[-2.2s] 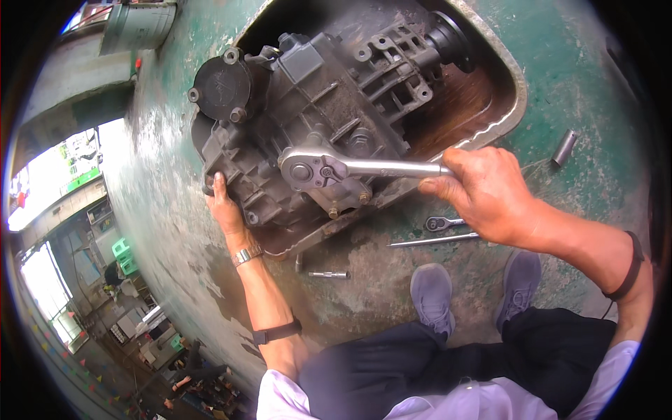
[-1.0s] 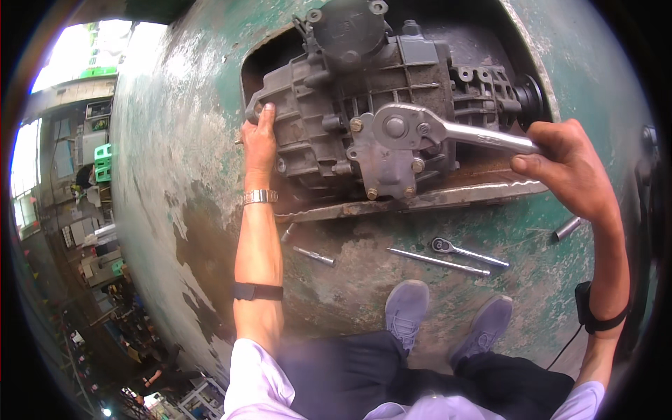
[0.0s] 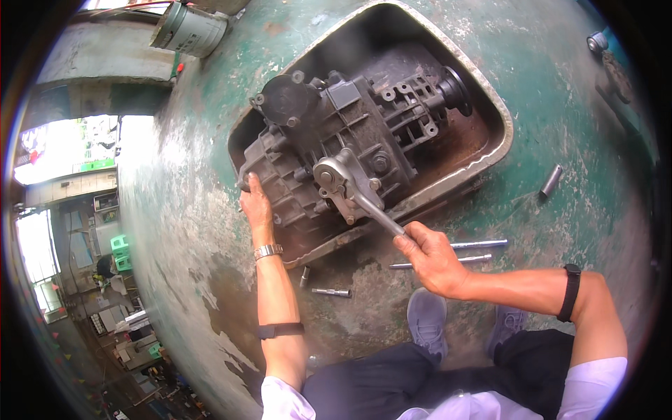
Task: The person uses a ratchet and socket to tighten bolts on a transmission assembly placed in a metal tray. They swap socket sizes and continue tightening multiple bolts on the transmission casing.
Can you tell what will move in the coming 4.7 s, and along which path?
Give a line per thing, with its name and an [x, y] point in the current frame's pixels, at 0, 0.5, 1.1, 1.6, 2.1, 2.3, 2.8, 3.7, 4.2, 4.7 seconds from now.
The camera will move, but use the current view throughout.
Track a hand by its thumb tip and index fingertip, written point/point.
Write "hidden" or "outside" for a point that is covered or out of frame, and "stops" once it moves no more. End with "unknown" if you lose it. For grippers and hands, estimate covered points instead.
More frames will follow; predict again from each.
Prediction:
large chrome ratchet wrench: [370, 208] [373, 199] [401, 209] [418, 226] [431, 249] [433, 249] [432, 243] [432, 241] [431, 252] [433, 253]
short chrome socket: [345, 156] [344, 157] [352, 193] hidden hidden hidden hidden hidden hidden hidden
left hand: [251, 173]/[258, 181] [252, 175]/[256, 182] [249, 176]/[251, 182] [324, 216]/[313, 197] [395, 269]/[393, 226] [388, 267]/[392, 239] [392, 259]/[394, 235] [390, 264]/[393, 248] [403, 261]/[399, 229] [411, 253]/[401, 241]
right hand: [397, 240]/[405, 245] [407, 223]/[418, 230] [441, 215]/[452, 204] [454, 245]/[469, 242] [462, 267]/[481, 262] [466, 268]/[484, 265] [467, 264]/[481, 269] [468, 264]/[483, 268] [465, 268]/[482, 262] [465, 269]/[483, 263]

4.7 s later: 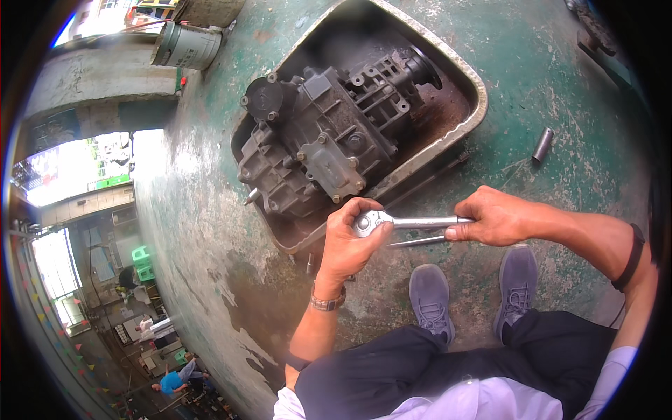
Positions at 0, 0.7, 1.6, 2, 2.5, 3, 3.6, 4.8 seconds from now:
large chrome ratchet wrench: [414, 223] [366, 195] [333, 191] [341, 190] [349, 188] [352, 191] [369, 135] [241, 119]
left hand: [392, 224]/[382, 213] [334, 183]/[311, 165] [327, 162]/[311, 135] [333, 163]/[317, 134] [317, 131]/[315, 132] [320, 138]/[323, 136] [300, 131]/[317, 133] [344, 176]/[326, 166]
right hand: [447, 236]/[470, 232] [401, 217]/[423, 216] [352, 232]/[364, 233] [360, 226]/[370, 224] [366, 219]/[378, 226] [372, 228]/[383, 227] [417, 143]/[430, 133] [250, 142]/[242, 117]

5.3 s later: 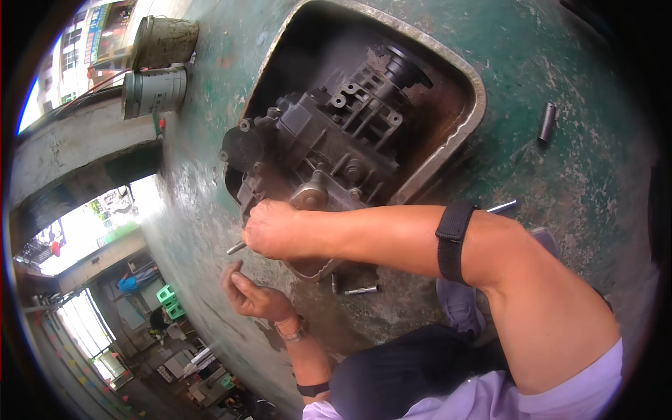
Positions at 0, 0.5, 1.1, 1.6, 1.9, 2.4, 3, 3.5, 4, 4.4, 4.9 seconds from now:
large chrome ratchet wrench: [271, 223] [311, 232] [351, 219] [369, 196] [350, 149] [227, 114] [216, 155] [224, 183] [259, 223] [285, 219] [334, 233]
left hand: [234, 275]/[233, 260] [303, 279]/[316, 249] [419, 250]/[408, 247] [366, 211]/[350, 181] [349, 171]/[333, 169] [286, 162]/[290, 161] [185, 192]/[183, 177] [212, 164]/[222, 172] [243, 204]/[256, 218] [299, 243]/[301, 240] [362, 222]/[382, 226]
right hand: [269, 244]/[269, 239] [344, 286]/[331, 283] [407, 261]/[414, 260] [430, 220]/[443, 218] [401, 102]/[423, 104] [245, 144]/[250, 125] [258, 196]/[227, 137] [256, 207]/[238, 185] [287, 225]/[284, 216] [299, 247]/[287, 232] [417, 259]/[410, 243]

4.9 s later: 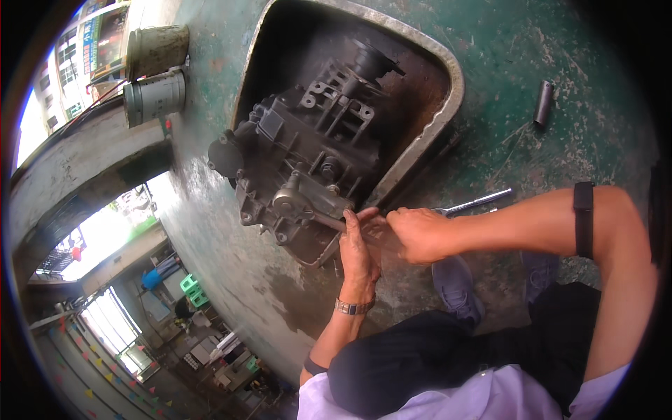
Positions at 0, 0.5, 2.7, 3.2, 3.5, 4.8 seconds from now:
large chrome ratchet wrench: [331, 222] [331, 223] [503, 182] [503, 182] [503, 182] [515, 177]
short chrome socket: [294, 180] [293, 179] [624, 326] hidden hidden hidden
short chrome socket: hidden hidden [637, 293] [640, 283] [649, 248] [417, 220]
left hand: [347, 214]/[372, 215] [349, 215]/[371, 226] [270, 168]/[264, 168] [272, 170]/[271, 173] [280, 170]/[279, 172] [413, 222]/[424, 189]
right hand: [404, 250]/[398, 233] [377, 262]/[383, 255] [621, 317]/[626, 321] [636, 283]/[639, 282] [645, 247]/[648, 246] [533, 156]/[550, 154]

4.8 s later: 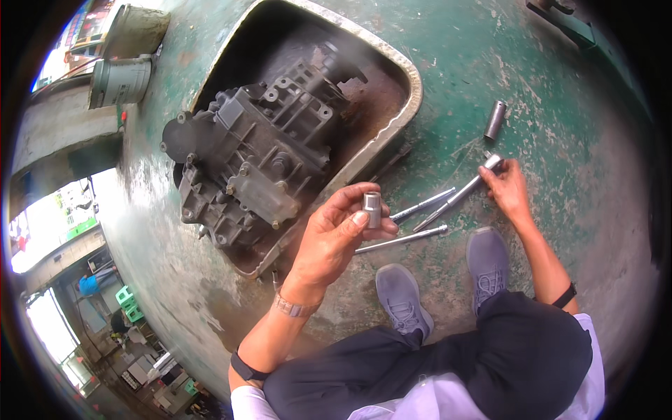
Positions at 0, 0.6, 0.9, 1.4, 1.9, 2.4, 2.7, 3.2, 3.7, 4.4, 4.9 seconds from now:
large chrome ratchet wrench: [462, 192] [450, 197] [515, 170] [448, 202] [440, 209] [449, 226] [447, 225] [435, 219] [450, 205] [295, 210] [282, 215]
short chrome socket: [372, 209] [359, 208] [367, 206] [388, 198] [393, 209] [407, 221] [409, 222] [399, 219] [323, 196] [242, 173] [244, 174]
left hand: [366, 214]/[376, 187] [345, 194]/[357, 195] [354, 193]/[357, 194] [388, 199]/[389, 183] [392, 210]/[400, 192] [412, 227]/[415, 207] [413, 226]/[413, 211] [408, 221]/[405, 207] [383, 219]/[385, 189] [213, 189]/[233, 179] [217, 179]/[233, 176]
right hand: [481, 170]/[498, 170] [466, 160]/[471, 155] [508, 128]/[500, 119] [440, 213]/[430, 190] [446, 213]/[428, 196] [438, 236]/[432, 211] [429, 239]/[429, 208] [426, 237]/[427, 210] [462, 230]/[454, 231] [311, 227]/[316, 217] [304, 225]/[305, 216]

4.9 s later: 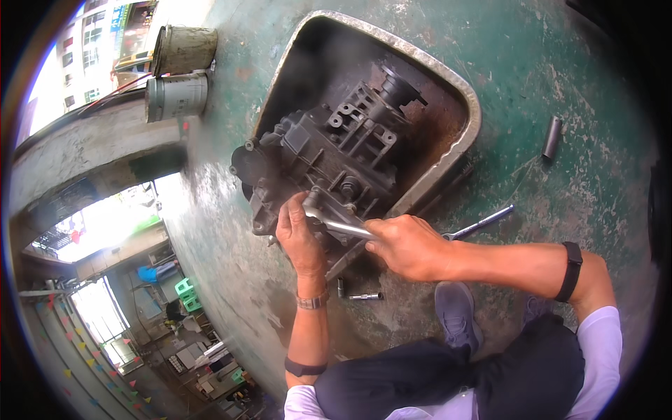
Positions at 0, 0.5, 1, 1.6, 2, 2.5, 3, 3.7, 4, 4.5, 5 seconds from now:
large chrome ratchet wrench: [350, 230] [349, 237] [356, 241] [359, 235] [365, 204] [305, 142] [349, 169] [351, 245] [358, 236] [323, 152] [356, 235]
left hand: [288, 201]/[303, 196] [282, 199]/[308, 193] [289, 190]/[306, 189] [287, 191]/[308, 186] [285, 197]/[312, 189] [282, 205]/[307, 189] [278, 198]/[304, 189] [307, 195]/[306, 191] [302, 197]/[305, 193] [276, 200]/[303, 188] [278, 187]/[302, 187]
right hand: [370, 246]/[371, 236] [370, 252]/[373, 246] [382, 266]/[387, 262] [400, 257]/[409, 262] [419, 196]/[426, 197] [285, 76]/[304, 97] [385, 124]/[379, 139] [391, 278]/[397, 266] [408, 266]/[417, 260] [337, 86]/[352, 89] [410, 258]/[419, 255]

